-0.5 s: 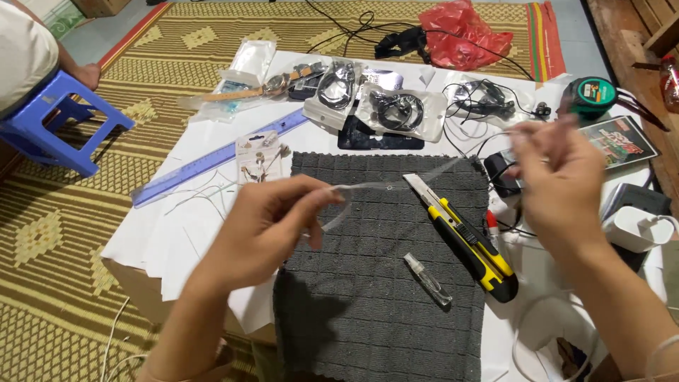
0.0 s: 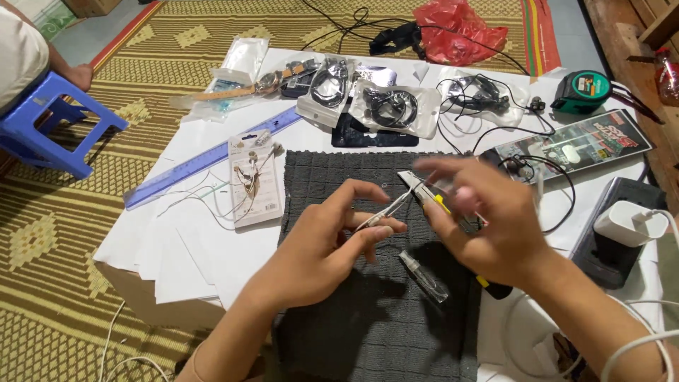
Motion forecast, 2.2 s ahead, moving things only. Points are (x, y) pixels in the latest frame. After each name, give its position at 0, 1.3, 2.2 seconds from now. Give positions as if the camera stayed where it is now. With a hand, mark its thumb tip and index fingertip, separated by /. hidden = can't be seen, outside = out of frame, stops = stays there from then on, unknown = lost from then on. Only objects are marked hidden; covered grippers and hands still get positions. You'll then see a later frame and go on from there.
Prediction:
thin white cable: (386, 211) (402, 202) (414, 198)
slim pink-handled tool: (463, 197) (561, 142) (486, 120)
left hand: (381, 236)/(382, 205) (288, 208)/(302, 234) (347, 236)/(342, 231)
right hand: (433, 213)/(473, 219) (512, 136)/(525, 154) (482, 102)/(483, 122)

